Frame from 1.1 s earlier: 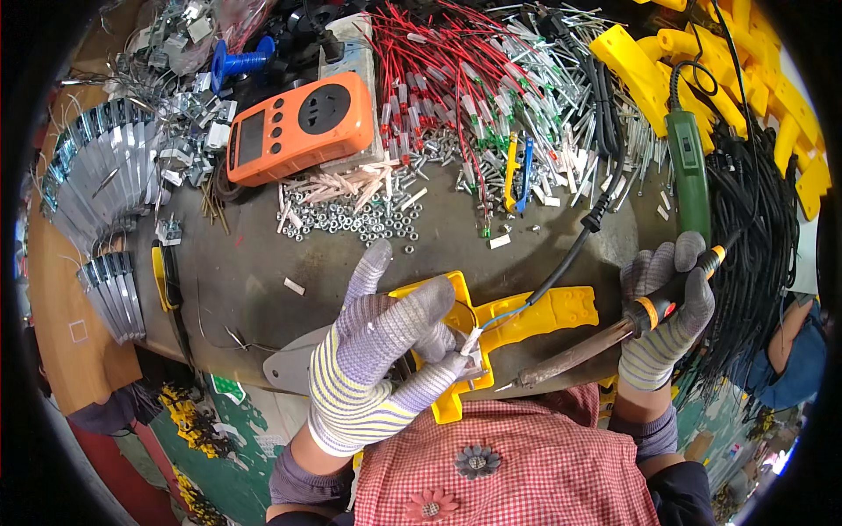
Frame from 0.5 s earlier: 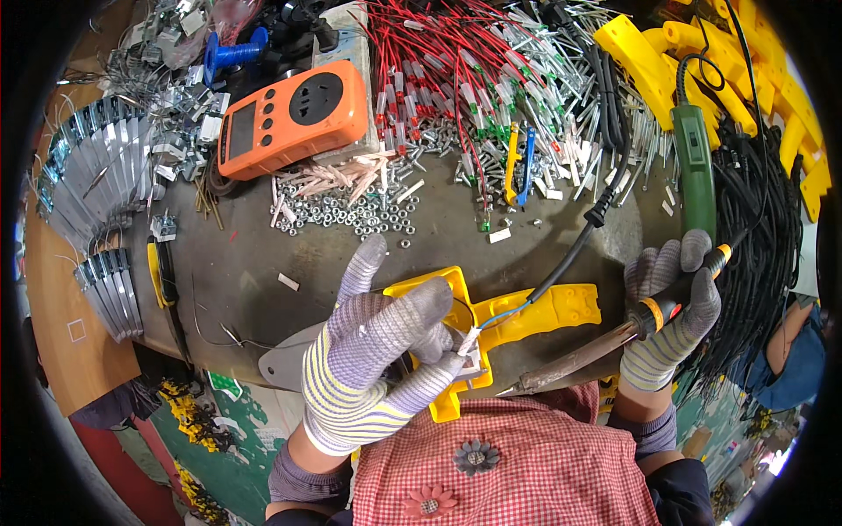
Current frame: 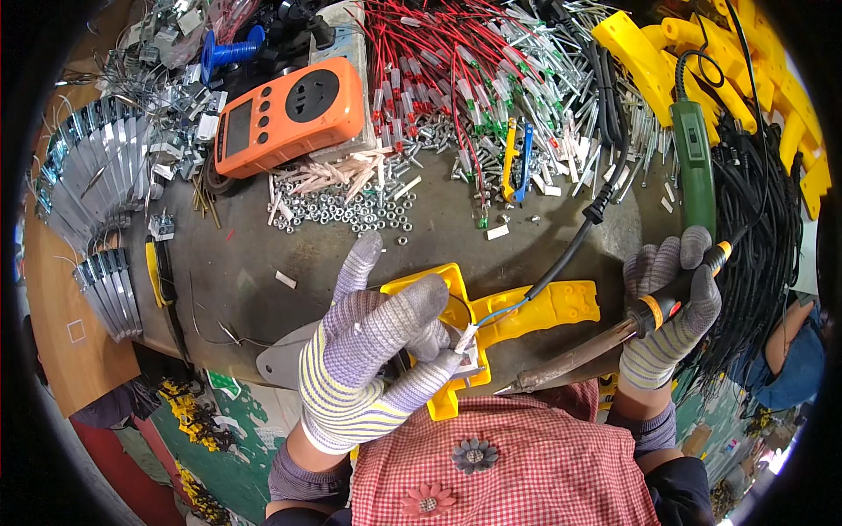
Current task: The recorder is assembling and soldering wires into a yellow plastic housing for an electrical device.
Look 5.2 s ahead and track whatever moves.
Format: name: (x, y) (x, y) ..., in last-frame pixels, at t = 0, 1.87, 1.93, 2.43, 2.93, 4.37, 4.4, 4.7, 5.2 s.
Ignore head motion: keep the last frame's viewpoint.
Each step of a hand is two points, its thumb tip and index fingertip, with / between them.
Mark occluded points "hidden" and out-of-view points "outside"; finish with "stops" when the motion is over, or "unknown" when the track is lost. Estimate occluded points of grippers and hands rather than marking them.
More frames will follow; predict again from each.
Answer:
yellow plastic housing: (474, 323) (473, 335) (481, 336) (477, 342) (470, 338) (485, 335) (482, 333) (478, 333) (486, 333)
soldering iron with black and yellow handle: (642, 316) outside outside outside outside outside stops
perforated metal heating plate: (286, 359) (283, 374) (283, 372) (289, 369) (289, 370) (299, 362) (299, 361) (299, 363) (307, 358)
white ceramic thermostat: (466, 358) (461, 360) (467, 361) (463, 368) (458, 365) (469, 370) (468, 368) (466, 368) (462, 375)
left hand: (445, 348)/(443, 264) (443, 340)/(438, 271) (449, 341)/(446, 270) (461, 346)/(461, 274) (461, 340)/(458, 279) (486, 350)/(489, 278) (485, 349)/(488, 278) (486, 352)/(482, 273) (492, 360)/(495, 288)
right hand: (706, 262)/(688, 255) outside outside outside outside outside outside outside outside

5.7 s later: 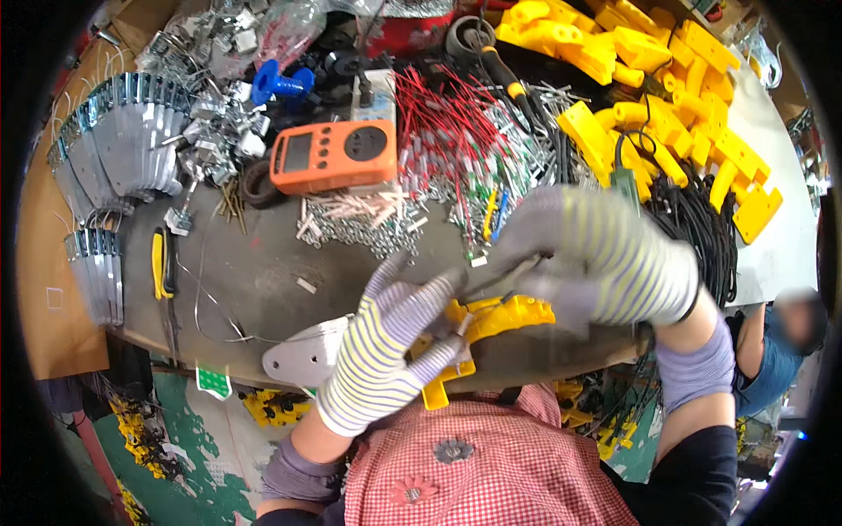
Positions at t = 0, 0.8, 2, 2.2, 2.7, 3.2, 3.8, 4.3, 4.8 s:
yellow plastic housing: (467, 335) (433, 313) (440, 326) (440, 338) (436, 333) (446, 336) (449, 332) (449, 334) (440, 336)
perforated metal heating plate: (311, 355) (325, 353) (322, 354) (300, 360) (300, 355) (288, 354) stops
black power cord: (507, 276) hidden (509, 314) (518, 300) (543, 259) (559, 259) (557, 258) (519, 242) (527, 250)
left hand: (455, 341)/(460, 273) (449, 390)/(472, 364) (439, 384)/(453, 373) (415, 342)/(396, 273) (414, 337)/(412, 279) (428, 351)/(426, 337) (414, 360)/(413, 333) (416, 367)/(415, 334) (418, 348)/(416, 316)
right hand: (515, 268)/(502, 240) (469, 333)/(466, 320) (484, 342)/(465, 324) (466, 325)/(440, 302) (487, 341)/(460, 324) (463, 375)/(457, 353) (483, 372)/(483, 351) (479, 325)/(462, 278) (468, 370)/(460, 349)

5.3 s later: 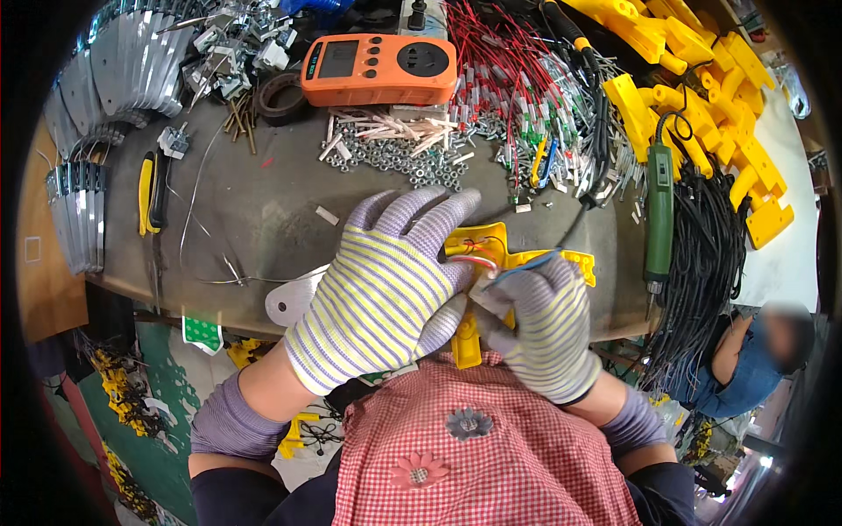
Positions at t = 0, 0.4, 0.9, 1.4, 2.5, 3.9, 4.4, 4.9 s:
yellow plastic housing: (482, 279) (476, 282) (474, 285) (473, 285) (483, 305) (471, 295) stops
perforated metal heating plate: (296, 297) (403, 295) (394, 299) (396, 300) (382, 316) (382, 316) (382, 316) (396, 313)
black power cord: (585, 204) (572, 196) (566, 197) (566, 197) (572, 204) (541, 183) (533, 185) (549, 191)
white ceramic thermostat: (489, 296) (482, 294) (476, 308) (475, 309) (492, 313) (475, 307) (487, 286) (484, 296)
left hand: (445, 302)/(462, 266) (427, 329)/(432, 274) (414, 332)/(419, 233) (416, 328)/(420, 231) (483, 300)/(508, 273) (468, 217)/(464, 203) (467, 219)/(470, 199) (405, 352)/(419, 249)
right hand: (483, 316)/(490, 296) (499, 323)/(483, 285) (491, 313)/(464, 289) (493, 316)/(470, 294) (496, 323)/(493, 300) (482, 319)/(466, 295) (475, 322)/(488, 282) (474, 336)/(486, 300)

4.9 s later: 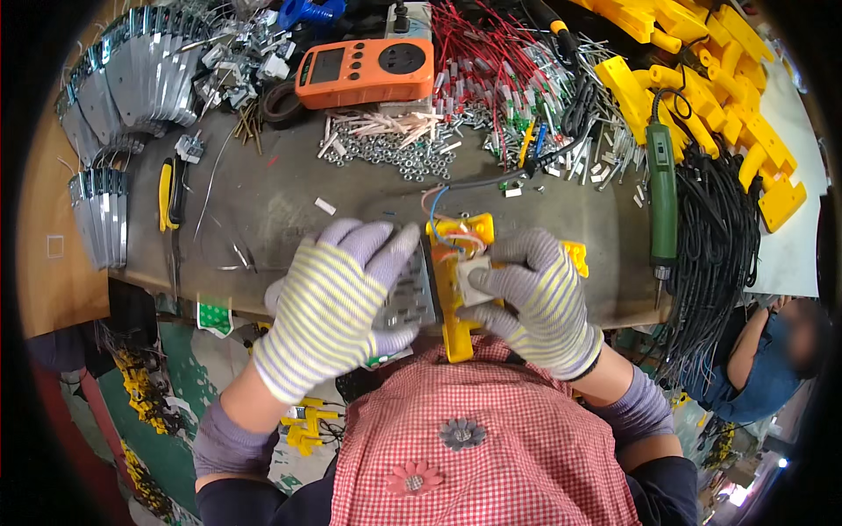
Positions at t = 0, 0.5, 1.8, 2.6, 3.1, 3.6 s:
yellow plastic housing: (463, 279) (477, 312) (479, 314) (476, 316) (481, 301) (501, 275)
green electric screwdriver: (662, 192) (662, 192) (662, 192) (662, 192) (662, 192) (748, 222)
perforated metal heating plate: (395, 300) (407, 330) (357, 296) (345, 301) (337, 295) (430, 325)
white ceramic thermostat: (474, 280) (480, 307) (475, 300) (463, 297) (458, 284) hidden
left hand: (402, 337)/(410, 235) (415, 366)/(419, 268) (443, 388)/(447, 349) (446, 356)/(469, 321) (439, 348)/(470, 301) (484, 275)/(471, 223)
right hand: (468, 322)/(477, 284) (473, 342)/(486, 315) (501, 346)/(495, 322) (524, 315)/(522, 269) (622, 240)/(656, 189) (745, 225)/(737, 166)

